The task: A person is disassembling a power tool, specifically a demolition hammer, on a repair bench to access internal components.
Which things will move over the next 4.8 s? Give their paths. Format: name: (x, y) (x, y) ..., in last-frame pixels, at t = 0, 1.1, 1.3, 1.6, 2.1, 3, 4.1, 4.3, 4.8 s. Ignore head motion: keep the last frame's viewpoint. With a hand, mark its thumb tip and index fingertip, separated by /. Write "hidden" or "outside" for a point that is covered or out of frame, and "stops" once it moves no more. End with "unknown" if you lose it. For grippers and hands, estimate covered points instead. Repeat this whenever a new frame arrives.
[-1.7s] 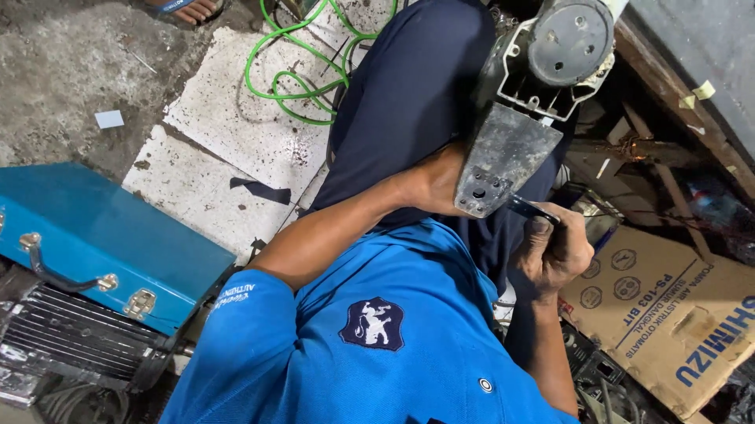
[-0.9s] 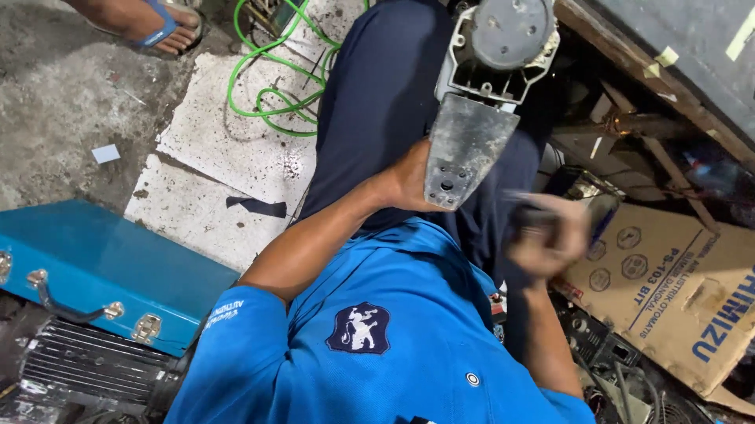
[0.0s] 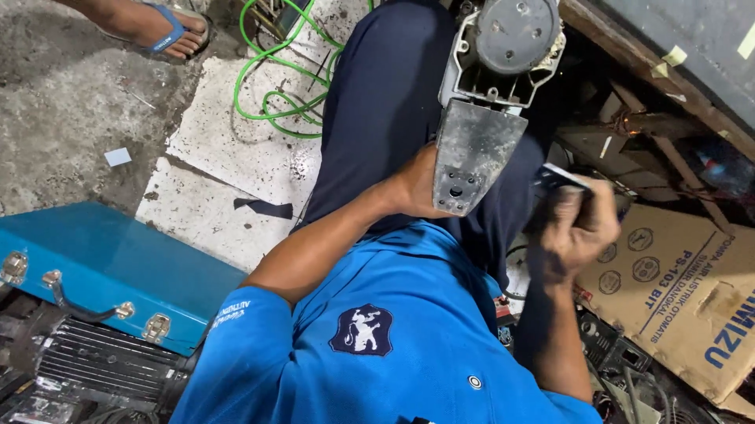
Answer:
small metal plate with holes: (564, 179) (677, 6) (687, 13) stops
small metal bolt: hidden hidden (649, 78) (575, 131) (555, 165) (494, 173) (544, 187) (558, 169) (573, 175)
left hand: (473, 207)/(477, 177) (474, 205)/(483, 167) (476, 205)/(485, 167) (476, 207)/(484, 170) (477, 205)/(483, 168) (487, 201)/(490, 166) stops
right hand: (580, 184)/(562, 185) (694, 13)/(701, 19) (645, 84)/(639, 62) (583, 128)/(591, 113) (549, 171)/(562, 158) (504, 180)/(502, 181) (557, 186)/(548, 173) (577, 166)/(559, 160) (584, 189)/(584, 186)

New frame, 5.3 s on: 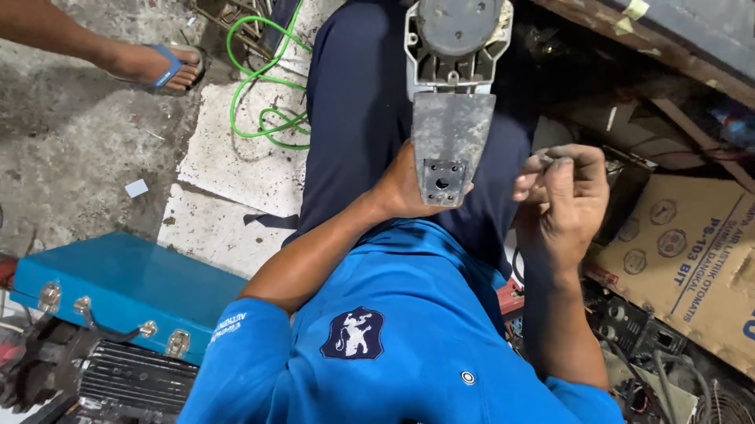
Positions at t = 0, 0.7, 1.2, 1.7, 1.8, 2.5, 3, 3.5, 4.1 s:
gray demolition hammer: (455, 85) (456, 84) (464, 86) (463, 89) (463, 89) (468, 91) stops
small metal bolt: (546, 159) (494, 176) (449, 165) (475, 159) (478, 159) (482, 163) (450, 167) (458, 172) (444, 169)
right hand: (566, 155)/(557, 155) (499, 177)/(502, 167) (457, 173)/(455, 173) (471, 164)/(482, 163) (475, 163)/(487, 163) (476, 169)/(491, 168) (457, 173)/(464, 177) (457, 178)/(469, 179) (453, 175)/(453, 181)

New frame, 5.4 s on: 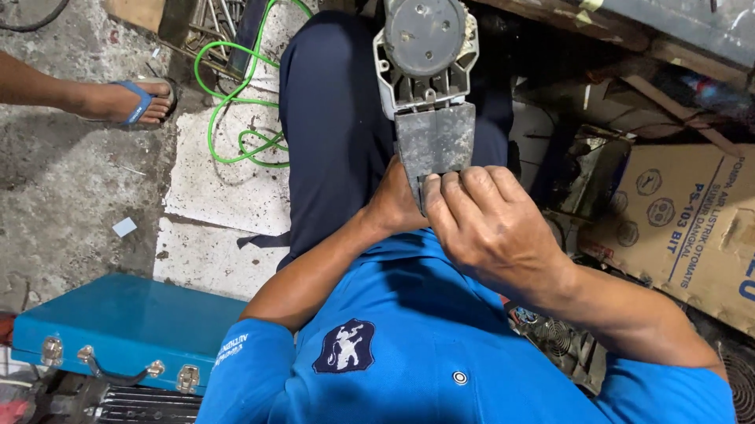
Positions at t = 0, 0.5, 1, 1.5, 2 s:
right hand: (437, 192)/(436, 181) (445, 188)/(446, 195) (454, 181)/(450, 197) (443, 187)/(442, 185) (447, 191)/(441, 186)

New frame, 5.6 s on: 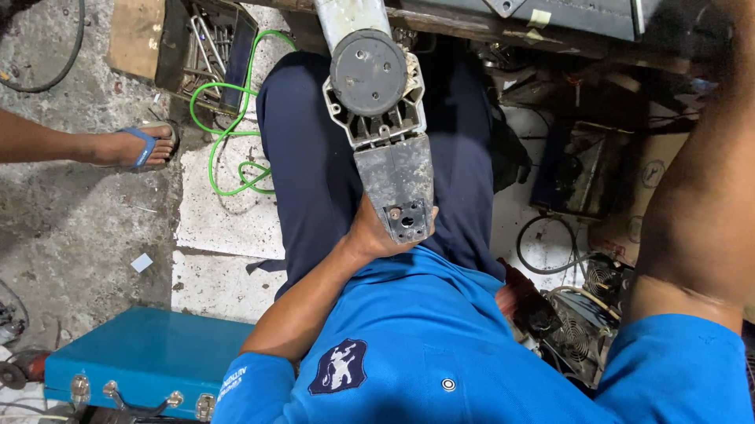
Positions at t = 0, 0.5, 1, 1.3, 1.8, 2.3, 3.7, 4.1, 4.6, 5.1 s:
gray demolition hammer: (385, 130) (386, 131) (390, 132) (391, 133) (383, 134) (382, 137) (379, 141) stops
small metal bolt: (395, 213) (395, 210) (396, 214) (396, 213) (386, 214) (370, 223) (389, 220) (386, 220) hidden hidden
metal hex key: hidden hidden (517, 96) hidden hidden hidden (415, 226) (418, 243) (376, 237) hidden
left hand: (435, 209)/(414, 218) (436, 211)/(417, 216) (427, 206)/(410, 188) (423, 209)/(402, 174) (431, 238)/(347, 176) (437, 236)/(339, 171) (387, 233)/(394, 193) (383, 234)/(394, 194) (383, 237)/(386, 209) (381, 240)/(389, 216)

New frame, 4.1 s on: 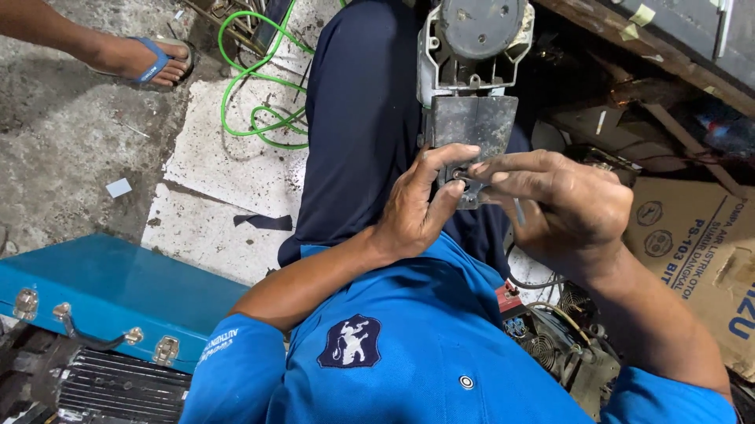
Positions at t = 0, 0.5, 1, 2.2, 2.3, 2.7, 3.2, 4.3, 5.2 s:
metal hex key: (510, 194) (466, 180) hidden (468, 192) (470, 193) (469, 183) (467, 176) hidden (511, 172)
left hand: (456, 186)/(470, 150) (453, 189)/(455, 165) (454, 191)/(459, 172) (454, 187)/(457, 169) (455, 187)/(458, 170) (460, 190)/(460, 171) (479, 220)/(448, 152) (468, 205)/(431, 132) (485, 224)/(486, 147)
right hand: (474, 186)/(497, 184) (457, 193)/(479, 198) (477, 234)/(454, 202) (486, 189)/(526, 219) (467, 194)/(531, 233) (485, 214)/(470, 195) (526, 230)/(479, 196) (462, 235)/(445, 217) (516, 191)/(497, 159)

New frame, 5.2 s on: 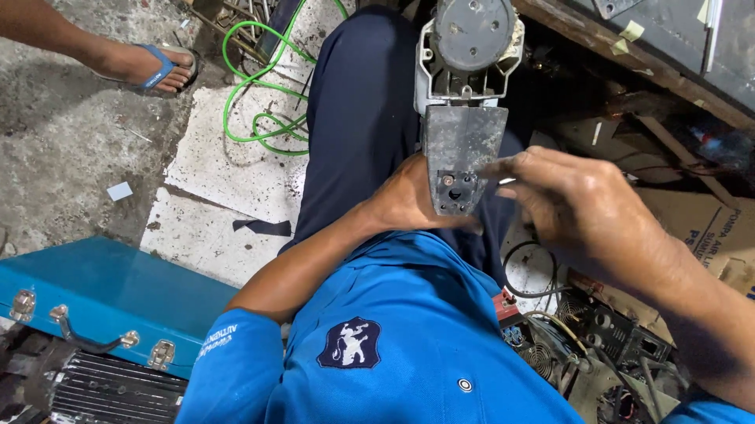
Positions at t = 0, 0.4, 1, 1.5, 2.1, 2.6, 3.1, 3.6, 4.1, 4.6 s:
small metal bolt: (448, 180) (452, 182) hidden hidden hidden (476, 182) (478, 184) (470, 182) hidden hidden
metal hex key: (501, 179) (508, 177) hidden hidden hidden (498, 191) (488, 194) (502, 194) hidden hidden
left hand: (478, 230)/(479, 156) (483, 204)/(478, 170) (478, 199)/(471, 167) (473, 197)/(464, 168) (473, 194)/(462, 168) (498, 203)/(485, 179) (489, 198)/(477, 188) (506, 188)/(489, 179) (506, 200)/(500, 172) (502, 199)/(495, 178)
right hand: (507, 198)/(488, 167) (503, 189)/(515, 164) (474, 189)/(456, 176) (482, 215)/(466, 196) (476, 170)/(475, 177) (500, 192)/(526, 215) (508, 219)/(505, 180) (497, 197)/(493, 183) (496, 185)/(480, 184) (502, 197)/(498, 192)

